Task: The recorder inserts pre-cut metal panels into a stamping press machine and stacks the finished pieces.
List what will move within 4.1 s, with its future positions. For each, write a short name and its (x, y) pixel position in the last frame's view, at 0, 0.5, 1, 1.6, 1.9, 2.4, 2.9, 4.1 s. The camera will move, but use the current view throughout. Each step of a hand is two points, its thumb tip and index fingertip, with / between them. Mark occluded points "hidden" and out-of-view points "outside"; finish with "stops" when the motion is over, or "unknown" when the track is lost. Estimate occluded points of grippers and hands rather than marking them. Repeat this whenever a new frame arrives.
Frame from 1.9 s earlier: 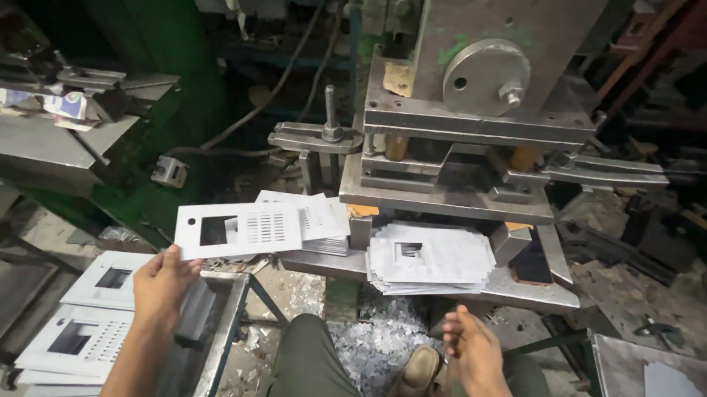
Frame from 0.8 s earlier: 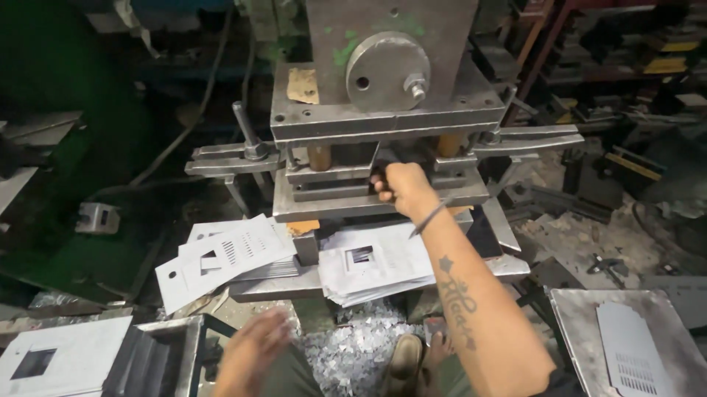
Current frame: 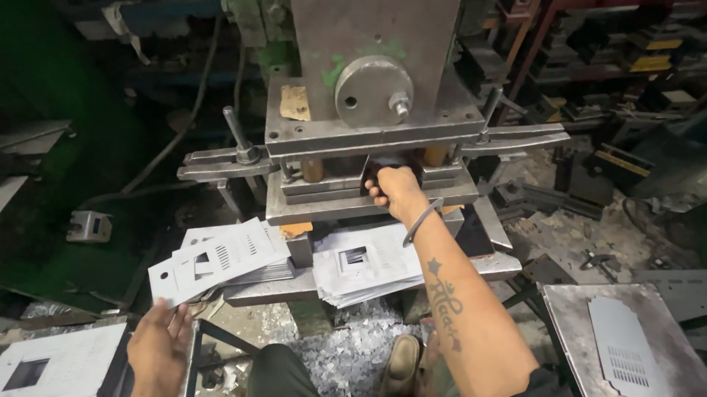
grey slotted metal panel: (389, 162) (380, 170) (371, 259) (371, 259) (371, 259) (371, 259) (371, 259) hidden
grey slotted metal panel: (214, 264) (197, 283) (270, 251) (388, 165) (389, 169) (391, 169) (388, 168) (371, 258)
grey slotted metal panel: hidden hidden (205, 272) (205, 272) (205, 272) (224, 266) (219, 263) (313, 235)
left hand: (145, 308)/(164, 306) (137, 340)/(148, 335) (208, 282)/(225, 276) (291, 270)/(304, 269) (195, 334)/(214, 332) (169, 310)/(177, 308) (175, 303)/(183, 306) (240, 264)/(258, 260)
right hand: (380, 179)/(371, 178) (380, 180)/(379, 186) (385, 280)/(381, 290) (377, 177)/(368, 179) (382, 182)/(375, 176) (382, 179)/(374, 179) (383, 179)/(373, 177) (382, 281)/(371, 281)

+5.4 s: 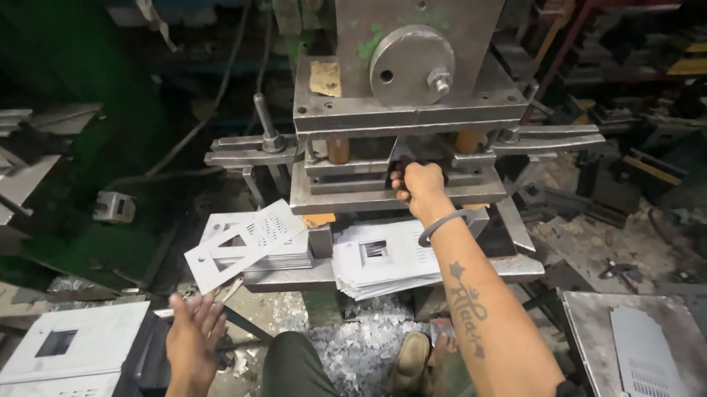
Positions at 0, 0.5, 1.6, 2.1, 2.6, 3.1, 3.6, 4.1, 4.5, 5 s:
grey slotted metal panel: (418, 160) (412, 158) (391, 248) (391, 248) (391, 248) (391, 248) (391, 248) hidden hidden hidden
grey slotted metal panel: (245, 245) (240, 246) (408, 174) (416, 159) (418, 156) (419, 156) (412, 157) (396, 247) stops
grey slotted metal panel: hidden hidden (255, 234) (255, 234) (250, 230) (232, 240) (227, 265) (308, 235) (408, 171) (416, 155)
left hand: (178, 303)/(201, 298) (199, 289)/(207, 287) (339, 200)/(353, 201) (197, 235)/(196, 235) (191, 246)/(193, 254) (172, 272)/(179, 274) (172, 317)/(180, 313) (233, 275)/(248, 271) (339, 208)/(350, 207) (220, 256)/(228, 253)
right hand: (408, 172)/(399, 169) (406, 170)/(399, 166) (411, 179)/(401, 187) (401, 168)/(394, 170) (403, 165)/(398, 170) (405, 166)/(400, 168) (411, 174)/(410, 178) (412, 275)/(407, 285) (414, 178)/(405, 184) (407, 170)/(401, 166)

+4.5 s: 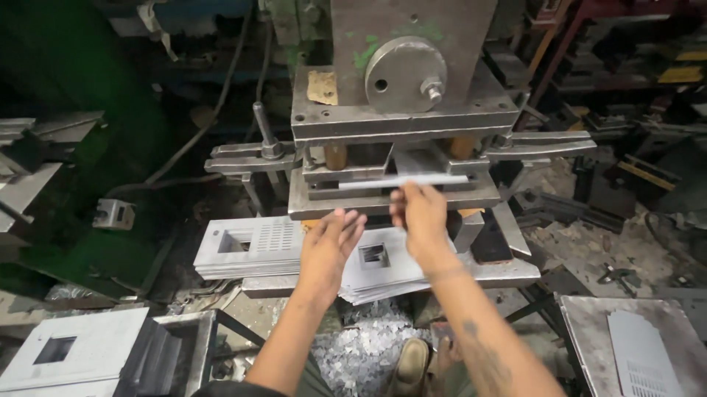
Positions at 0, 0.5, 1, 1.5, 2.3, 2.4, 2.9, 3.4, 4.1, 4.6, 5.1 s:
grey slotted metal panel: (403, 178) (411, 161) (413, 164) (412, 165) (397, 250) (392, 254) (392, 254) (392, 254) (392, 254) (392, 254) hidden
grey slotted metal panel: (252, 240) (252, 240) (251, 239) (230, 252) (234, 271) (277, 259) (399, 183) (415, 164) (414, 164) (414, 168) (405, 242)
grey slotted metal panel: hidden hidden hidden hidden (247, 238) (247, 238) (247, 238) (247, 238) (254, 237) (236, 261) (223, 264)
left hand: (335, 214)/(347, 214) (218, 263)/(226, 260) (200, 255)/(195, 257) (173, 282)/(181, 287) (175, 319)/(185, 311) (210, 301)/(220, 294) (340, 212)/(351, 209) (249, 280)/(261, 272) (203, 255)/(199, 259) (205, 298)/(209, 302) (170, 322)/(183, 316)
right hand: (409, 184)/(401, 190) (403, 176)/(397, 173) (403, 176)/(396, 175) (406, 177)/(401, 175) (426, 276)/(420, 286) (422, 282)/(412, 294) (408, 189)/(399, 193) (409, 178)/(402, 174) (406, 177)/(398, 176) (406, 179)/(399, 172) (430, 271)/(426, 277)

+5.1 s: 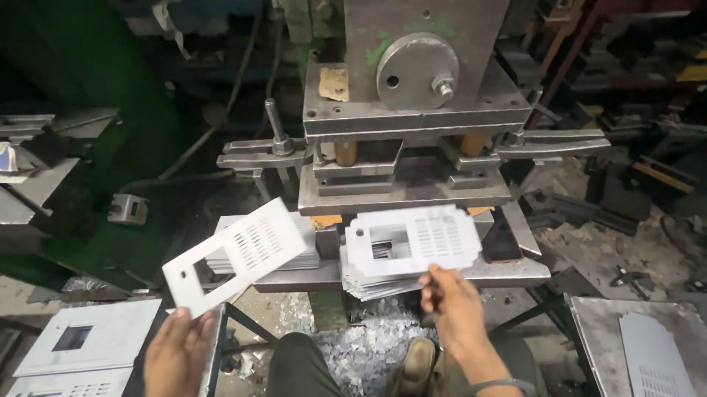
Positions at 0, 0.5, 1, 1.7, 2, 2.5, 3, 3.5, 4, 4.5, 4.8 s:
grey slotted metal panel: (413, 239) (398, 250) (398, 250) (398, 250) (398, 250) (398, 250) hidden hidden hidden hidden hidden
grey slotted metal panel: (235, 257) (418, 190) (424, 161) (424, 161) (425, 162) (424, 161) (407, 249) (399, 248) stops
grey slotted metal panel: hidden (264, 237) (264, 237) (260, 237) (247, 242) (253, 259) (296, 240) (424, 164) stops
left hand: (181, 314)/(193, 308) (353, 218)/(362, 216) (262, 296)/(273, 291) (221, 252)/(205, 258) (200, 261)/(197, 267) (204, 303)/(210, 300) (235, 281)/(249, 279) (348, 224)/(358, 220) (225, 310)/(232, 306) (215, 248)/(211, 256) (202, 265)/(206, 268)
right hand: (438, 268)/(434, 274) (418, 212)/(405, 212) (420, 175)/(409, 177) (416, 175)/(407, 175) (417, 175)/(408, 174) (421, 172)/(416, 176) (428, 273)/(417, 283) (412, 175)/(403, 180) (417, 176)/(413, 172) (414, 177)/(405, 175) (415, 176)/(405, 173)

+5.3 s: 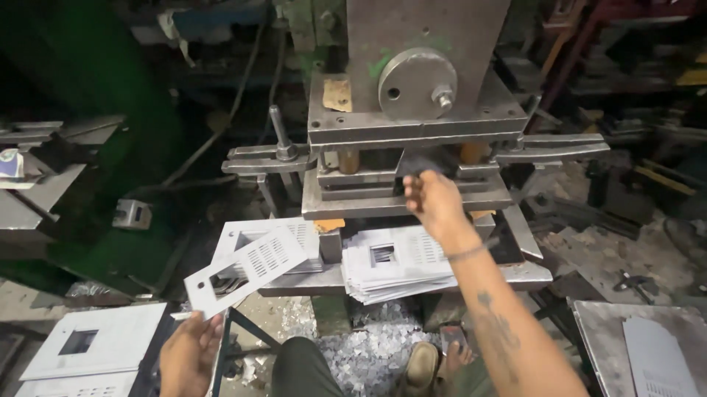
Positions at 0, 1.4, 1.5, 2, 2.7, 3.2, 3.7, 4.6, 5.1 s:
grey slotted metal panel: (425, 168) (406, 249) (406, 249) (406, 249) (406, 249) (406, 249) (406, 249) hidden hidden
grey slotted metal panel: (245, 270) (254, 249) (225, 266) (360, 225) (429, 167) (426, 163) (426, 166) (417, 244) (401, 257)
grey slotted metal panel: hidden hidden (277, 233) (277, 233) (277, 233) (272, 234) (268, 236) (245, 269) (429, 196)
left hand: (196, 318)/(204, 316) (210, 288)/(224, 289) (173, 304)/(186, 300) (290, 251)/(307, 248) (277, 299)/(293, 300) (218, 289)/(228, 288) (227, 279)/(232, 278) (188, 322)/(202, 315) (356, 217)/(366, 218)
right hand: (424, 178)/(417, 183) (403, 325)/(394, 337) (404, 326)/(395, 337) (410, 273)/(397, 274) (422, 180)/(414, 178) (420, 182)/(413, 181) (419, 180)/(413, 181) (446, 272)/(439, 279) (428, 220)/(412, 221)

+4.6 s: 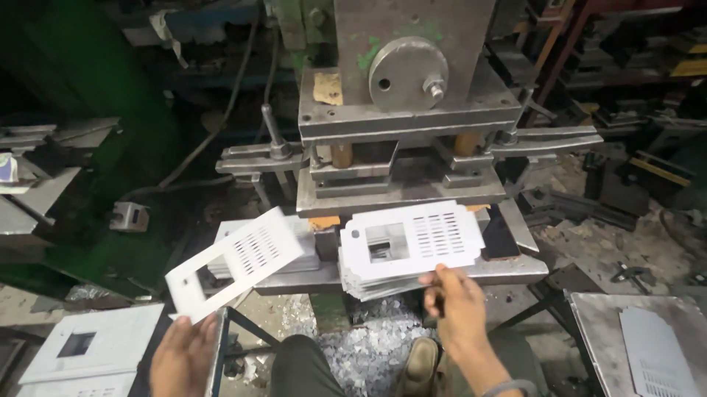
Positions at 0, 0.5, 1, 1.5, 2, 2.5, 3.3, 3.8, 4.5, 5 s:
grey slotted metal panel: (411, 238) (396, 252) (396, 252) (396, 252) (396, 252) (396, 252) hidden hidden hidden hidden
grey slotted metal panel: (235, 265) (416, 188) (419, 161) (423, 157) (421, 161) (419, 162) (410, 245) (405, 248) (400, 252) (400, 252)
grey slotted metal panel: hidden (265, 238) (265, 238) (265, 238) (265, 238) (266, 238) (270, 267) (388, 242) (422, 171) (425, 158)
left hand: (183, 319)/(198, 312) (348, 212)/(360, 213) (271, 247)/(254, 236) (284, 275)/(253, 243) (274, 275)/(254, 248) (259, 275)/(252, 253) (249, 326)/(242, 294) (357, 287)/(346, 236) (307, 297)/(263, 236) (307, 297)/(261, 237)
right hand: (440, 266)/(434, 273) (421, 214)/(405, 215) (416, 172)/(408, 172) (414, 175)/(407, 175) (413, 173)/(405, 173) (415, 172)/(405, 172) (439, 270)/(430, 273) (407, 252)/(396, 249) (411, 181)/(402, 180) (415, 172)/(408, 167)

